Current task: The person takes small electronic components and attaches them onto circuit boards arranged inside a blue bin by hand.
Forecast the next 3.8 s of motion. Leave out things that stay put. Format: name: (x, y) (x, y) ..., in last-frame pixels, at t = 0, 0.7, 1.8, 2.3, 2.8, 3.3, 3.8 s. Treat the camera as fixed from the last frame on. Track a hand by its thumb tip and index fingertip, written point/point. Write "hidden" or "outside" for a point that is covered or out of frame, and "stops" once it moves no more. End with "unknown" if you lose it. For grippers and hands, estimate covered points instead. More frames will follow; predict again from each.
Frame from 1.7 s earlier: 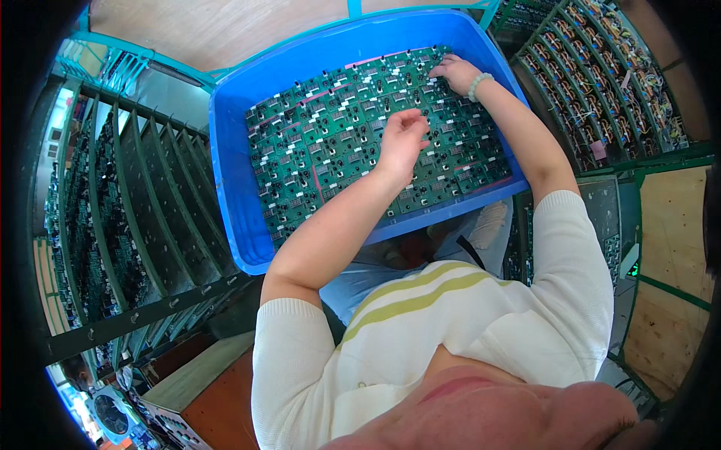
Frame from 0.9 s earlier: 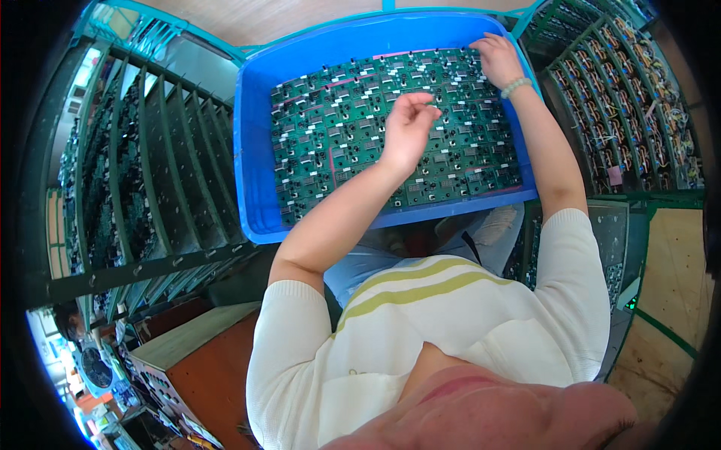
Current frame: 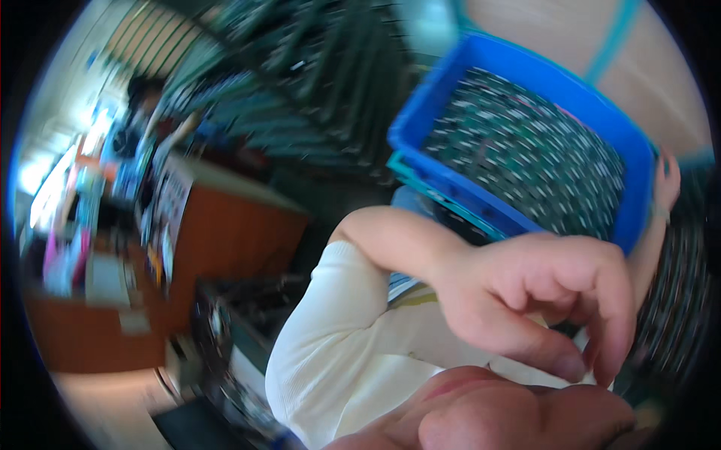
small blue parts bin: hidden hidden outside outside outside outside (556, 448)
left hand: (579, 372)/(611, 353) (599, 442)/(617, 434) (581, 252)/(597, 249) (541, 257)/(566, 259) (537, 255)/(563, 257) (539, 259)/(565, 261) (544, 258)/(557, 257)
right hand: (663, 158)/(664, 150) (556, 416)/(560, 415) (567, 417)/(571, 421) outside (344, 437)/(323, 443) outside (551, 434)/(549, 439)

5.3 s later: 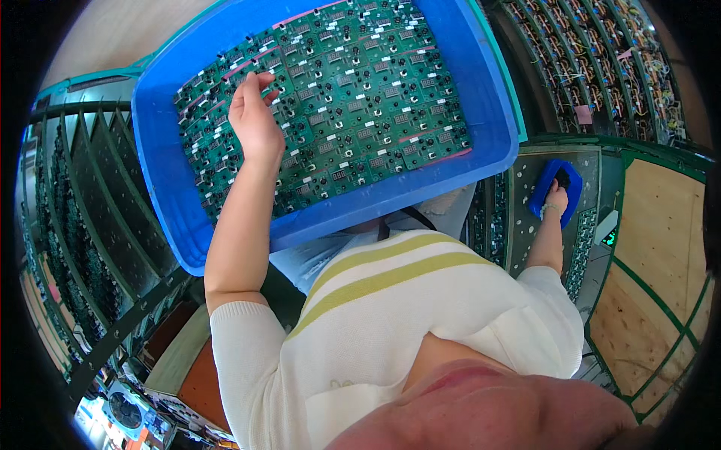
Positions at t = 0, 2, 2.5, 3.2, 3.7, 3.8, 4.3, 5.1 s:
handful of small black electronic components: hidden hidden (340, 64) (345, 82) (299, 72) stops
left hand: (251, 78)/(267, 79) (324, 50)/(350, 45) (325, 46)/(341, 45) (336, 49)/(354, 47) (281, 56)/(294, 56) (285, 56)/(294, 53) (289, 39)/(303, 38) (295, 50)/(300, 44)
right hand: (555, 180)/(556, 191) (342, 49)/(335, 45) (312, 71)/(299, 65) (332, 42)/(319, 32) (393, 36)/(398, 37) (396, 47)/(405, 45) (395, 61)/(401, 56) (397, 64)/(404, 56)

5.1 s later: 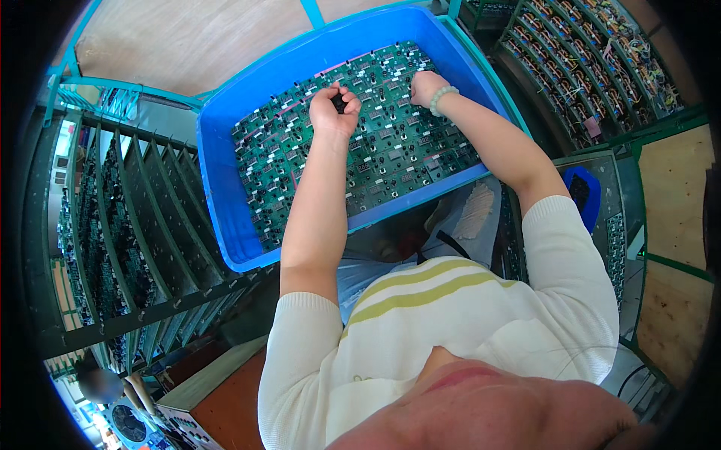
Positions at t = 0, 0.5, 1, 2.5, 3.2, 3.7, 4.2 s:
handful of small black electronic components: (338, 103) (344, 101) (348, 100) (353, 102) (362, 103) (349, 102) (363, 98)
left hand: (334, 89)/(338, 85) (334, 83)/(345, 84) (342, 79)/(349, 81) (356, 82)/(356, 86) (363, 76)/(368, 89) (349, 85)/(355, 88) (361, 78)/(366, 81)
right hand: (415, 103)/(420, 96) (417, 96)/(418, 94) (393, 86)/(397, 83) (406, 95)/(404, 95) (375, 82)/(369, 80) (403, 82)/(405, 79) (408, 82)/(412, 80)

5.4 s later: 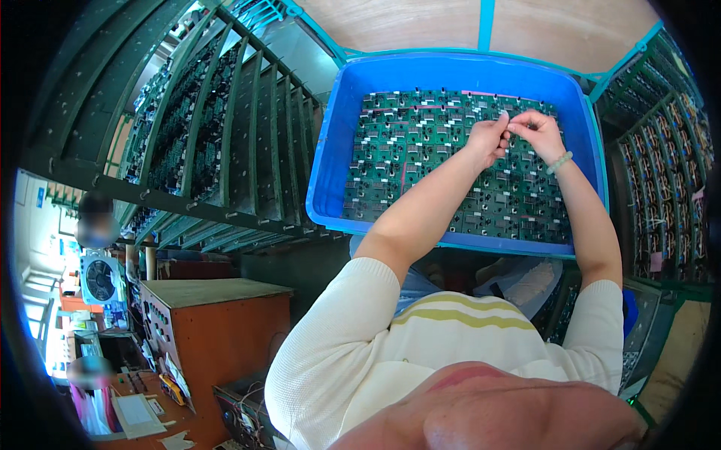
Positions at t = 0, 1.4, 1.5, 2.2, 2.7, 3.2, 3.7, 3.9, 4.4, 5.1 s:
handful of small black electronic components: hidden (491, 130) (492, 130) (500, 136) (480, 122) (480, 122) (483, 130) (472, 121) (445, 115) (445, 115)
left hand: (508, 116)/(509, 130) (499, 110)/(501, 120) (499, 110)/(499, 119) (514, 116)/(513, 124) (481, 104)/(487, 108) (489, 102)/(488, 108) (499, 104)/(496, 117) (481, 94)/(483, 109) (453, 99)/(456, 105) (457, 99)/(456, 103)
right hand: (518, 126)/(518, 123) (534, 136)/(536, 135) (534, 133)/(536, 131) (525, 126)/(523, 121) (551, 144)/(551, 143) (554, 142)/(553, 141) (504, 113)/(498, 112) (492, 108)/(490, 105) (500, 143)/(501, 140) (501, 146)/(503, 144)

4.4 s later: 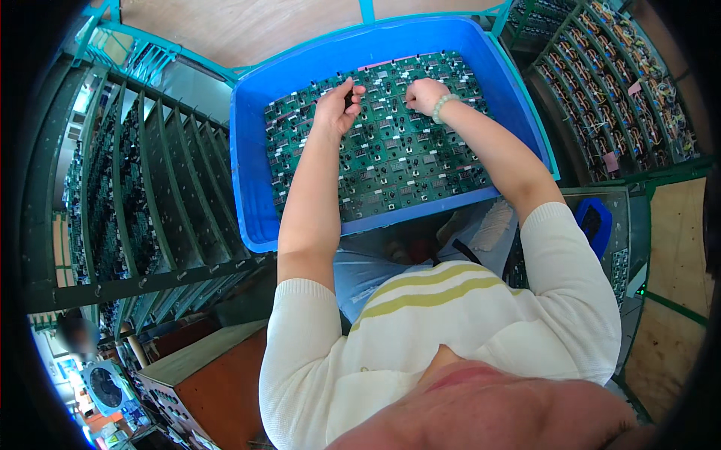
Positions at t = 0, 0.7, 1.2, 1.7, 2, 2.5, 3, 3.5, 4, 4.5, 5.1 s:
handful of small black electronic components: (348, 99) (347, 99) hidden hidden hidden hidden hidden (362, 103) (364, 105) hidden hidden
left hand: (351, 81)/(356, 85) (355, 79)/(355, 83) (384, 113)/(377, 112) (387, 117)/(384, 117) (384, 113)/(382, 113) (383, 82)/(391, 87) (384, 82)/(394, 93) (370, 86)/(373, 89) (373, 89)/(374, 90) (385, 90)/(384, 89) (384, 86)/(385, 90)
right hand: (413, 106)/(413, 103) (415, 109)/(416, 106) (415, 107)/(415, 104) (419, 106)/(421, 106) (418, 105)/(419, 104) (395, 94)/(387, 91) (397, 92)/(397, 90) (419, 80)/(419, 75) (420, 92)/(420, 91) (426, 92)/(426, 90) (411, 83)/(414, 82)

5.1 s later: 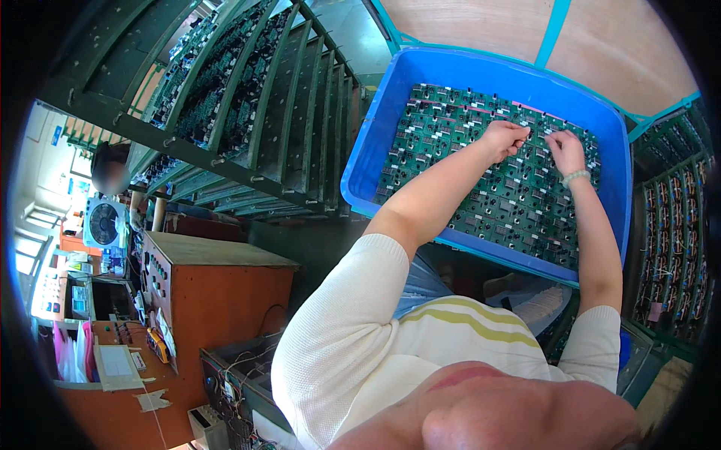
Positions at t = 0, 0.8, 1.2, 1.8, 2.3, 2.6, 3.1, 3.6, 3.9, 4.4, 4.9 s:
right hand: (550, 142)/(552, 142) (544, 137)/(545, 133) (555, 157)/(555, 157) (555, 157)/(555, 156) (553, 160)/(556, 157) (553, 160)/(555, 157) (532, 138)/(533, 132) (542, 137)/(540, 132) (536, 138)/(537, 136) (531, 141)/(531, 140) (529, 145)/(528, 144)

